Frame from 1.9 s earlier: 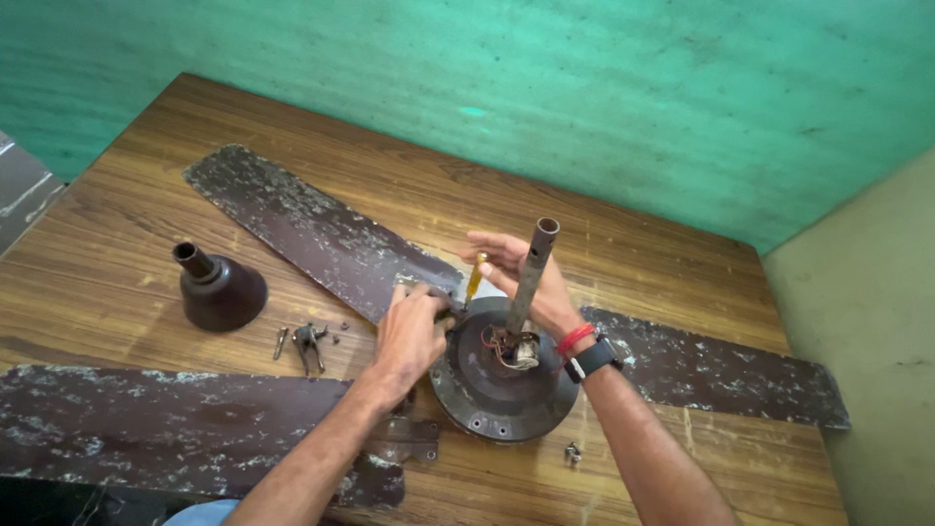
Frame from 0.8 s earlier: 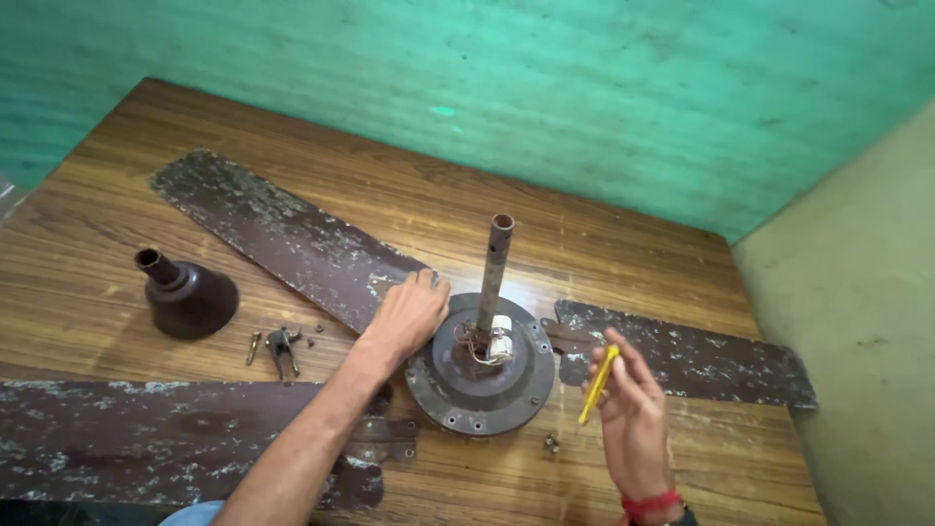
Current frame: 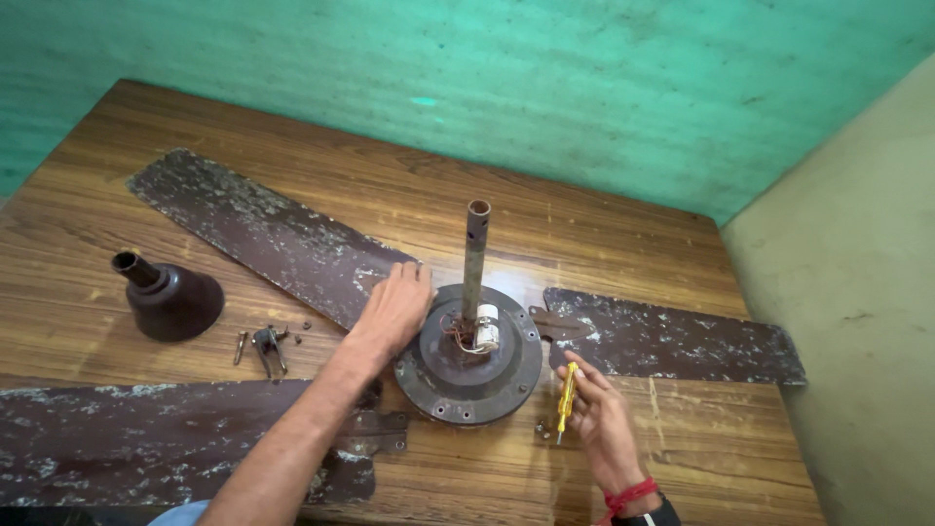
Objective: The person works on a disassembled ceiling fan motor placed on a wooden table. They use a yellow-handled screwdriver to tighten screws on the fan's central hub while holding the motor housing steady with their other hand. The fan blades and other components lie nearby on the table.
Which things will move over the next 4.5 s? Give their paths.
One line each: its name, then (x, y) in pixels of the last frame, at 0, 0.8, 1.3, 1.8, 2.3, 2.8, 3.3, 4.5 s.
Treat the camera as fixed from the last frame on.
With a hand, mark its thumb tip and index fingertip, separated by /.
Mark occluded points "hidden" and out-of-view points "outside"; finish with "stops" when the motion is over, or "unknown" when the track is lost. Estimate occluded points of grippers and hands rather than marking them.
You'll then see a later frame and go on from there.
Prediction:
yellow-handled screwdriver: (565, 400) (558, 407) (549, 390) (551, 401) (554, 413) stops
left hand: (430, 293)/(421, 277) (424, 305)/(431, 299) (429, 303)/(418, 291) (432, 288)/(417, 285) (420, 311)/(425, 301) (428, 300)/(422, 293) (431, 291)/(417, 285) (423, 301)/(418, 288)
right hand: (583, 378)/(571, 355) (572, 382)/(557, 363) (536, 384)/(542, 369) stops

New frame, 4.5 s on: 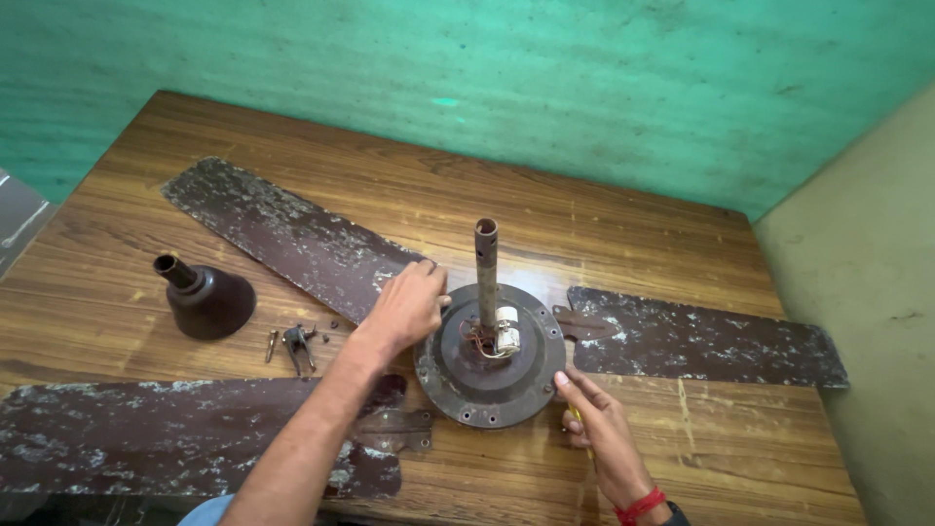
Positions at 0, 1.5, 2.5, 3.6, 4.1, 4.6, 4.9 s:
yellow-handled screwdriver: (576, 415) (577, 418) (576, 418) (572, 393) stops
left hand: (444, 298)/(438, 285) (440, 304)/(446, 301) (441, 282)/(434, 284) (405, 302)/(406, 292) (383, 310)/(402, 300) (403, 330)/(414, 309) (408, 330)/(423, 310)

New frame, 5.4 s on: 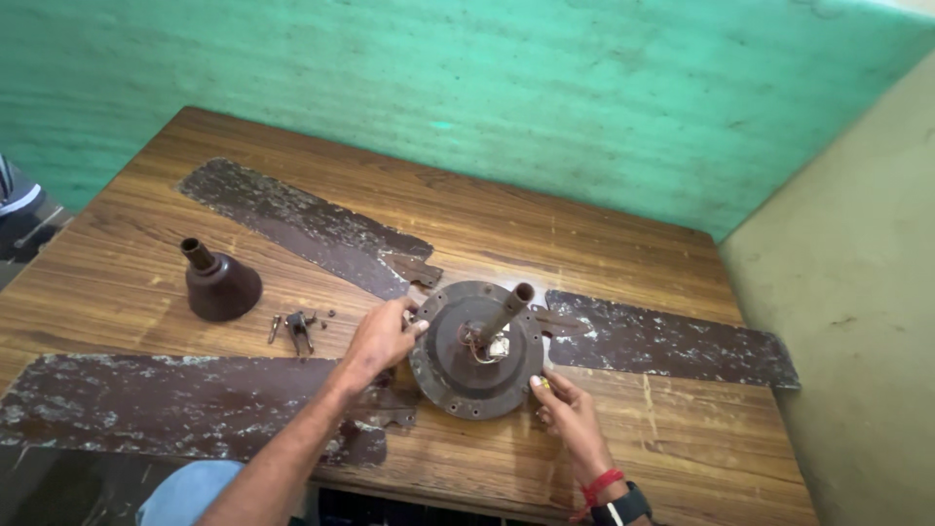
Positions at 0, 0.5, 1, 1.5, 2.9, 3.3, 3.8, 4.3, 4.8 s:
yellow-handled screwdriver: (545, 386) (546, 388) (548, 393) (562, 400) hidden hidden hidden hidden hidden
round fan motor with downrod: (476, 349) (478, 352) (477, 351) (487, 349) (475, 346) (463, 336) (460, 340) (462, 347) (458, 338)
worn brown fan blade: (666, 340) (666, 340) (666, 340) (666, 340) (666, 340) (666, 340) (648, 333) stops
left hand: (423, 325)/(416, 311) (423, 329)/(422, 309) (421, 328)/(418, 309) (424, 350)/(423, 310) (450, 340)/(439, 305) (501, 362)/(475, 299) (497, 347)/(486, 309) (500, 375)/(492, 320) (500, 362)/(485, 318)
right hand: (534, 384)/(543, 368) (534, 382)/(534, 366) (535, 391)/(538, 369) (546, 392)/(550, 371) (578, 385)/(569, 377) (563, 334)/(555, 326) (536, 333)/(537, 292) (538, 339)/(529, 303) (548, 348)/(534, 302)

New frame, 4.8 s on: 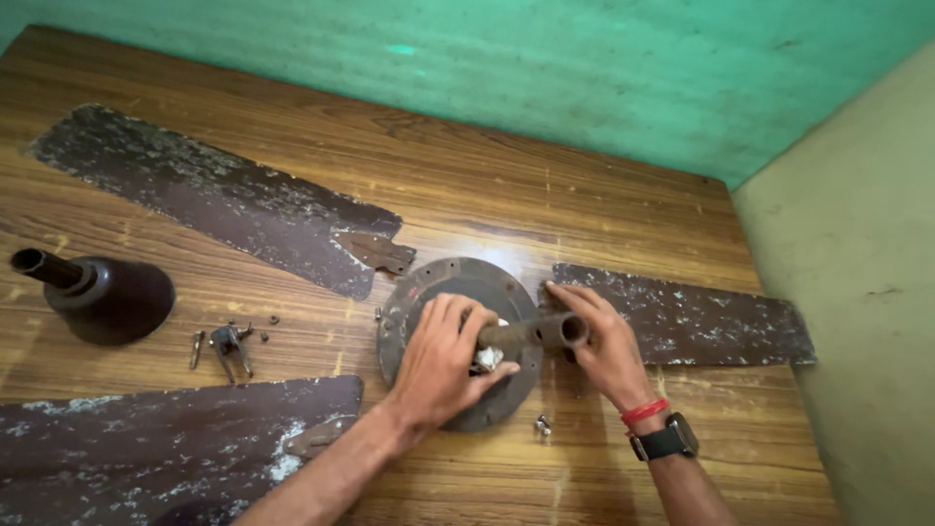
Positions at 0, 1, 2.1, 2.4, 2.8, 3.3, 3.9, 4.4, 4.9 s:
yellow-handled screwdriver: hidden hidden hidden hidden hidden (575, 322) (594, 396) (599, 391) (596, 321)
round fan motor with downrod: (459, 343) (456, 323) stops
worn brown fan blade: (676, 320) (679, 337) (673, 334) stops
left hand: (513, 372)/(493, 319) (516, 374)/(490, 279) (509, 362)/(489, 283) (509, 363)/(487, 282) (507, 364)/(488, 283) (509, 363)/(487, 283) (509, 363)/(488, 284) (519, 371)/(476, 271) (508, 389)/(527, 358)
right hand: (566, 341)/(548, 287) (537, 359)/(536, 308) (536, 349)/(534, 303) (533, 350)/(530, 303) (536, 350)/(534, 303) (546, 353)/(546, 305) (564, 401)/(590, 394) (577, 400)/(585, 395) (565, 317)/(565, 301)

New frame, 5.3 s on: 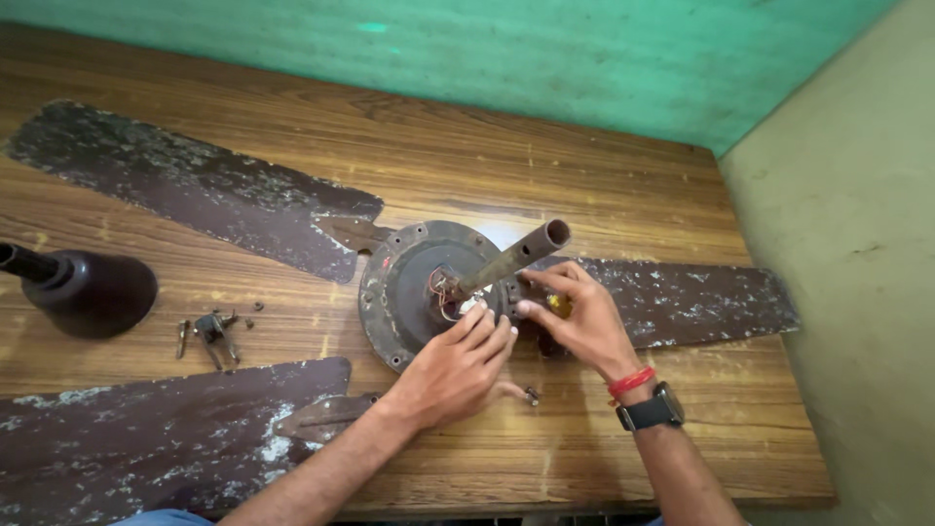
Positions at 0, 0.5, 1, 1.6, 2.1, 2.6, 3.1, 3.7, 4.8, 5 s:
left hand: (513, 391)/(503, 326) (493, 375)/(506, 335) stops
right hand: (521, 310)/(524, 276) (521, 331)/(522, 284) stops

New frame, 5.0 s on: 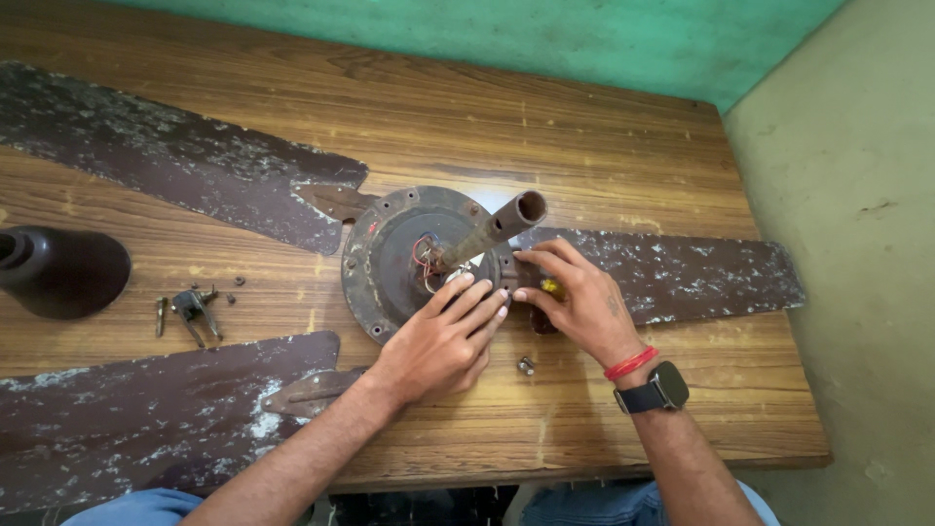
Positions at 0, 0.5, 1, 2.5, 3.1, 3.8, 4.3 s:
worn brown fan blade: (660, 276) (659, 276) (664, 288) stops

